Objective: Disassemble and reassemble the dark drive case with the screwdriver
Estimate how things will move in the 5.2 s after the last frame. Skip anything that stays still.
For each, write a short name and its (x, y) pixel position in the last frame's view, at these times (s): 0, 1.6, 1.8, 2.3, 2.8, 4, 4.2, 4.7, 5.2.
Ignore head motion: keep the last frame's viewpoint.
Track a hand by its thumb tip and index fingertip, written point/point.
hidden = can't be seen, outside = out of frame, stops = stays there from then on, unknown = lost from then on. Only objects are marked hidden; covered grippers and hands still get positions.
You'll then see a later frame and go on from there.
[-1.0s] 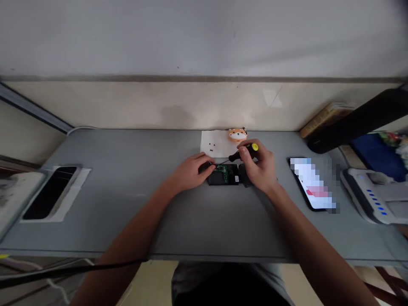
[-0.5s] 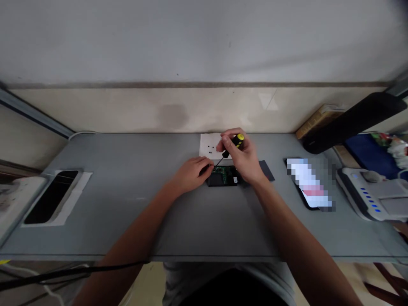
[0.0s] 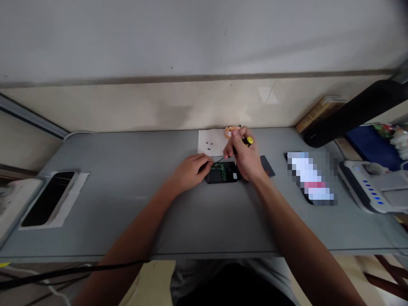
black and yellow screwdriver: (233, 152) (260, 168) (267, 174) (244, 177) (370, 106) (238, 146) (235, 146) (253, 143) (249, 155)
dark drive case cover: (266, 167) (251, 175) (253, 171) (232, 172) (232, 172) (230, 171) stops
left hand: (210, 163)/(213, 166) (213, 184)/(216, 163) (210, 184)/(216, 163) (217, 184)/(221, 157) (215, 186)/(220, 156) (223, 185)/(220, 166) (220, 180)/(218, 165) (214, 161)/(213, 172) (204, 158)/(212, 161)
right hand: (234, 130)/(241, 142) (253, 176)/(247, 162) (256, 181)/(249, 162) (237, 184)/(229, 170) outside/(365, 104) (240, 143)/(235, 145) (240, 143)/(235, 145) (268, 129)/(257, 140) (262, 141)/(256, 152)

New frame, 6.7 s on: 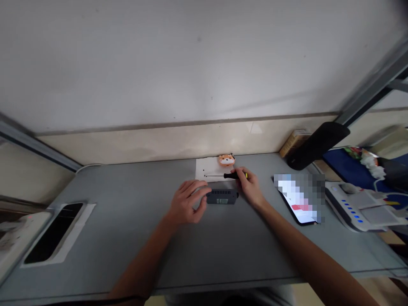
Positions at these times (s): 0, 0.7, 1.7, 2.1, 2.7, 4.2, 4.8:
black and yellow screwdriver: (229, 176) (248, 179) stops
left hand: (203, 197)/(213, 193) (212, 195)/(217, 194) (217, 195)/(223, 193) stops
right hand: (235, 167)/(230, 174) (254, 166)/(254, 172) (253, 167)/(254, 173) (252, 167)/(253, 173) (250, 167)/(251, 174) (252, 167)/(252, 173) (255, 166)/(254, 173)

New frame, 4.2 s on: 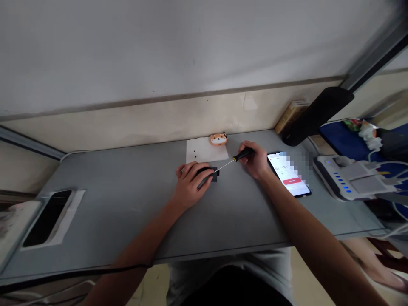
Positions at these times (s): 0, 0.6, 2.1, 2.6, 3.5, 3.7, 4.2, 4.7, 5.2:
black and yellow screwdriver: (238, 157) (239, 156) (215, 156) (227, 153) (239, 151) (237, 152) (224, 157) (225, 158) (218, 153)
tiny black screw: (195, 156) (195, 156) (195, 156) (203, 157) (213, 156) (212, 160) hidden hidden hidden
left hand: (210, 174)/(212, 172) (209, 174)/(213, 170) (207, 180)/(217, 176) (199, 172)/(200, 166) (205, 181)/(206, 173) (198, 169)/(201, 176) (193, 172)/(193, 157) (197, 174)/(198, 169) (196, 173)/(199, 173)
right hand: (243, 143)/(243, 151) (246, 142)/(245, 149) (218, 150)/(217, 155) (238, 137)/(233, 150) (247, 135)/(247, 145) (245, 135)/(246, 145) (231, 140)/(231, 153) (232, 139)/(232, 153) (218, 155)/(219, 151)

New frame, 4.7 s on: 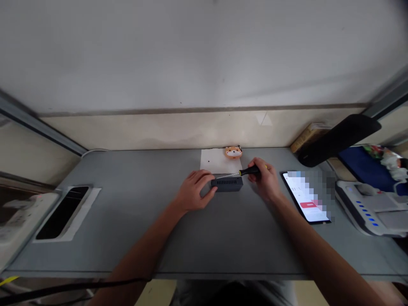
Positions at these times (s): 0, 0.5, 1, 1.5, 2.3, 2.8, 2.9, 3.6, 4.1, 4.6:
black and yellow screwdriver: (243, 173) (235, 166) (235, 167) (237, 165) (256, 165) (253, 166) (252, 166) (254, 166) (258, 164) (259, 166)
tiny black screw: (208, 162) (208, 162) (208, 162) (213, 162) (234, 175) hidden hidden hidden hidden hidden
left hand: (214, 186)/(216, 180) (213, 185)/(215, 185) (207, 185)/(219, 185) (218, 187)/(228, 182) (218, 189)/(227, 182) (218, 190)/(230, 184) (218, 190)/(230, 184) (217, 188)/(229, 178) (220, 190)/(233, 178) (210, 186)/(219, 173)
right hand: (253, 155)/(250, 168) (235, 169)/(235, 164) (235, 171)/(234, 162) (245, 163)/(243, 156) (269, 158)/(267, 157) (267, 160)/(266, 159) (267, 160)/(266, 159) (269, 161)/(268, 159) (269, 160)/(269, 159) (271, 162)/(271, 159)

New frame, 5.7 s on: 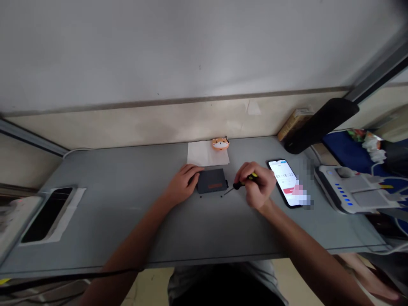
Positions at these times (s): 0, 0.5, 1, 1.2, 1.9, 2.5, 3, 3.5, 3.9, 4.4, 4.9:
black and yellow screwdriver: (240, 184) (216, 188) (236, 178) (232, 182) (240, 177) (238, 179) (251, 164) (249, 164) (244, 160) (235, 168) (233, 175)
dark drive case cover: (212, 181) (209, 180) (211, 180) (213, 180) (214, 179) (213, 177) (211, 179) (211, 180) (214, 184) (205, 187) (206, 187)
left hand: (197, 173)/(204, 171) (195, 174)/(204, 172) (197, 178)/(205, 180) (205, 186)/(211, 188) (219, 201)/(216, 195) (222, 203)/(218, 200) (199, 159)/(199, 162) (203, 172)/(205, 168) (202, 180)/(212, 178) (199, 173)/(205, 176) (198, 176)/(206, 178)
right hand: (244, 181)/(243, 187) (223, 185)/(218, 188) (242, 174)/(238, 177) (237, 175)/(234, 180) (244, 168)/(242, 172) (242, 167)/(239, 171) (262, 153)/(258, 155) (262, 152)/(260, 154) (253, 151)/(250, 153) (241, 159)/(237, 162) (239, 163)/(235, 165)

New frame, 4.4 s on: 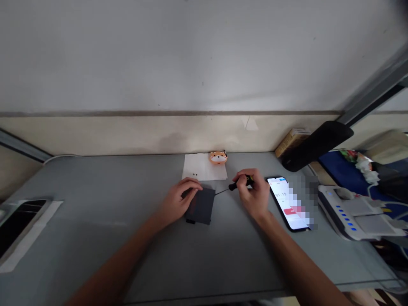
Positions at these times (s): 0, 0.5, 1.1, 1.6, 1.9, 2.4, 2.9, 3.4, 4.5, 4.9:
black and yellow screwdriver: (235, 185) (232, 194) (226, 205) (235, 198) (243, 183) (244, 177) (253, 177) (250, 200) (233, 196) (233, 196)
dark drive case cover: (201, 205) (202, 204) (203, 205) (204, 205) (202, 206) (202, 206) (201, 210) (211, 209) (225, 203) (228, 204)
left hand: (196, 188)/(202, 192) (194, 192)/(202, 195) (208, 211)/(212, 210) (217, 223)/(215, 216) (205, 193)/(203, 197) (196, 167)/(194, 170) (200, 207)/(203, 194) (202, 220)/(205, 194) (201, 220)/(203, 185) (197, 217)/(204, 189)
right hand: (242, 176)/(237, 179) (239, 181)/(235, 182) (229, 189)/(223, 191) (240, 180)/(237, 182) (253, 167)/(251, 169) (255, 169)/(252, 168) (271, 162)/(268, 164) (249, 189)/(241, 194) (240, 184)/(234, 191) (244, 187)/(235, 195)

